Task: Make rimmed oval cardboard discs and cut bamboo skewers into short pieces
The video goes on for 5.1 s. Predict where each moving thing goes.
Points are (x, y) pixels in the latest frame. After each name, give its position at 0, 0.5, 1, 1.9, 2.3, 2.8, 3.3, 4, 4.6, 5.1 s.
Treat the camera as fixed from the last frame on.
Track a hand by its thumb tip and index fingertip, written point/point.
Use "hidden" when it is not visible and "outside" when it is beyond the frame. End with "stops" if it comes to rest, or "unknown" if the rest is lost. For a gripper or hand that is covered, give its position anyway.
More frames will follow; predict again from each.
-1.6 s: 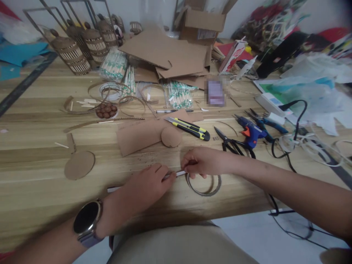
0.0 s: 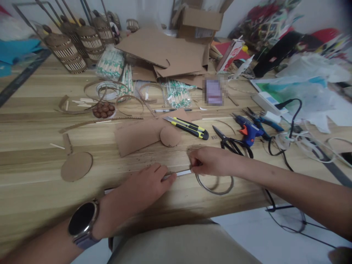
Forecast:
thin roll of double-sided tape: (215, 180) (216, 181) (213, 175) (199, 167) (196, 169) (191, 164) (192, 157) (193, 148) stops
long narrow cardboard strip: (168, 177) (127, 185) (134, 177) (128, 177) (126, 183) (125, 183) (113, 196) (167, 157) (145, 155) (157, 164)
white tape backing strip: hidden hidden hidden hidden hidden hidden hidden (152, 146) (145, 154) (160, 163)
left hand: (158, 180)/(171, 178) (174, 178)/(178, 177) (185, 167)/(186, 171) (179, 169)/(186, 171) (177, 173)/(179, 180) (172, 170)/(176, 177) (144, 135)/(146, 142) (124, 116)/(120, 120) (92, 137)/(85, 140) (141, 170)/(146, 165)
right hand: (194, 170)/(196, 171) (195, 170)/(195, 171) (196, 165)/(193, 166) (192, 166)/(189, 167) (189, 168)/(186, 169) (187, 168)/(187, 172) (194, 163)/(192, 165) (173, 162)/(169, 172) (193, 157)/(194, 157) (183, 156)/(178, 160)

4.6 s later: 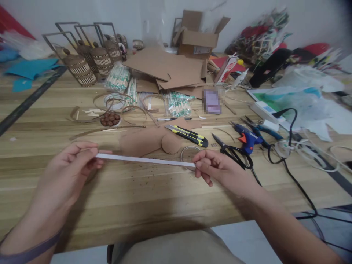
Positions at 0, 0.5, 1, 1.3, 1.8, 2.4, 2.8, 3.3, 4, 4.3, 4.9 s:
long narrow cardboard strip: (147, 161) (159, 169) (130, 214) (137, 214) (151, 146) (179, 140) (186, 125) (178, 136) (161, 137) (155, 137) (157, 136)
white tape backing strip: (147, 160) (161, 169) (130, 214) (137, 214) (151, 146) (179, 140) (186, 125) (178, 136) (161, 137) (155, 137) (157, 136)
left hand: (102, 144)/(95, 147) (144, 175)/(149, 171) (164, 182)/(169, 184) (168, 185)/(168, 181) (167, 163)/(168, 168) (169, 168)/(169, 173) (166, 172)/(166, 176) (168, 173)/(167, 177) (162, 171)/(161, 175) (162, 173)/(162, 177) (162, 172)/(164, 176)
right hand: (192, 163)/(194, 164) (183, 162)/(179, 166) (177, 166)/(175, 172) (174, 171)/(178, 172) (167, 174)/(176, 175) (169, 163)/(178, 160) (167, 169)/(174, 168) (168, 166)/(176, 165) (170, 168)/(165, 169) (171, 169)/(165, 171) (170, 169)/(167, 173)

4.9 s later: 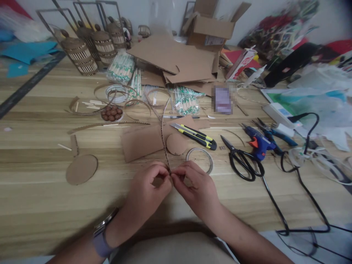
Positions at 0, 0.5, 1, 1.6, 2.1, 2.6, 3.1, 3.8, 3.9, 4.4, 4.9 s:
long narrow cardboard strip: (163, 136) (163, 137) (157, 138) (155, 139) (164, 143) (189, 162) (200, 176) (207, 186) (207, 186) (193, 193) (201, 170)
white tape backing strip: (163, 136) (163, 137) (157, 138) (155, 139) (164, 143) (203, 161) (235, 149) (292, 137) hidden hidden hidden
left hand: (166, 176)/(169, 181) (166, 177)/(171, 181) (165, 177)/(169, 181) (166, 177)/(169, 181) (167, 180)/(169, 184) (171, 194)/(170, 200) (168, 201)/(157, 203) (173, 208)/(160, 204) (173, 207)/(160, 207) (148, 172)/(147, 182) (177, 151)/(172, 140)
right hand: (175, 173)/(171, 178) (176, 173)/(172, 177) (175, 174)/(171, 176) (177, 174)/(172, 178) (180, 175)/(180, 184) (208, 154)/(205, 157) (246, 146)/(245, 150) (297, 146)/(288, 140) (251, 171)/(241, 155) (199, 198)/(198, 202) (208, 177)/(207, 182)

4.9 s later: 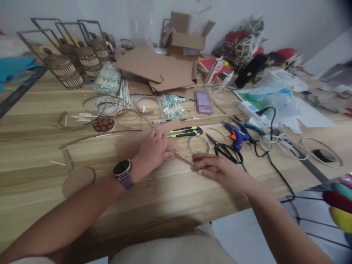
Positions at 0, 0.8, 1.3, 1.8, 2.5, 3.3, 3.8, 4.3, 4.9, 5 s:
long narrow cardboard strip: (193, 165) (192, 170) (176, 170) (175, 171) (175, 171) (175, 171) (176, 170) (168, 172) (165, 174) (165, 174)
smaller oval cardboard disc: (169, 145) (155, 177) (147, 164) (146, 164) (152, 169) (154, 170) (154, 170) (156, 171) stops
left hand: (170, 152)/(164, 142) (137, 173)/(153, 171) (140, 182)/(148, 150) (147, 165)/(149, 165) (152, 170)/(155, 169) (152, 172)/(154, 175) (153, 173)/(156, 173) (148, 181)/(148, 171) (146, 178)/(144, 178) (147, 179)/(144, 179)
right hand: (198, 170)/(198, 174) (196, 172)/(199, 175) (177, 171)/(178, 170) (175, 170)/(174, 171) (174, 170)/(175, 172) (175, 170)/(174, 171) (169, 173)/(167, 165) (166, 168)/(166, 171) stops

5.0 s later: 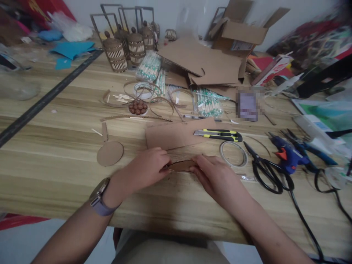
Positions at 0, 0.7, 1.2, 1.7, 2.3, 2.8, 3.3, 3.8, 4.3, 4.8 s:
long narrow cardboard strip: (190, 172) (189, 171) (207, 183) (214, 168) (236, 164) (236, 161) (226, 163) (219, 168) (211, 170) (206, 175)
smaller oval cardboard disc: (182, 166) (182, 166) (190, 157) (172, 141) (178, 150) (182, 157) (184, 162) (183, 169) (178, 165) (178, 169)
left hand: (168, 171)/(165, 170) (168, 170)/(166, 169) (186, 166)/(182, 151) (178, 146)/(171, 150) (182, 154)/(178, 157) (185, 162)/(183, 163) (186, 167)/(185, 166) (184, 171)/(184, 163) (189, 171)/(186, 163) (186, 173)/(182, 170)
right hand: (195, 165)/(193, 171) (196, 166)/(195, 173) (199, 160)/(198, 162) (195, 184)/(188, 182) (212, 163)/(208, 162) (210, 164)/(207, 161) (204, 167)/(204, 165) (194, 177)/(196, 180) (189, 176)/(189, 178) (199, 176)/(198, 174)

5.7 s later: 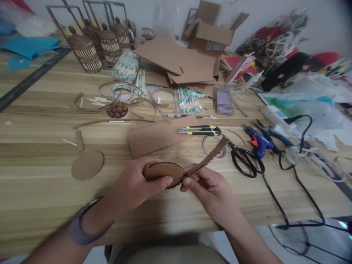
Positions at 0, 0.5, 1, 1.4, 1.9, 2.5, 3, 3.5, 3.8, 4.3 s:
long narrow cardboard strip: (186, 175) (185, 178) (185, 181) (184, 181) (184, 184) (178, 178) (181, 188) (179, 193) (175, 177) (172, 178)
smaller oval cardboard disc: (164, 175) (165, 177) (166, 178) (165, 178) (167, 183) (167, 186) (172, 177) (174, 186) (175, 189) (175, 190)
left hand: (170, 178)/(168, 174) (171, 181)/(168, 178) (173, 183)/(171, 177) (174, 182)/(170, 178) (176, 186)/(171, 185) (180, 192)/(177, 193) (168, 165)/(171, 165) (171, 176)/(174, 175) (173, 180)/(176, 181) (175, 180)/(177, 185)
right hand: (181, 177)/(181, 176) (181, 181)/(180, 183) (180, 184)/(179, 188) (186, 178)/(184, 174) (186, 178)/(185, 180) (183, 183)/(181, 184) (187, 177)/(186, 177) (185, 176)/(188, 171) (182, 178)/(181, 175) (181, 179)/(175, 179)

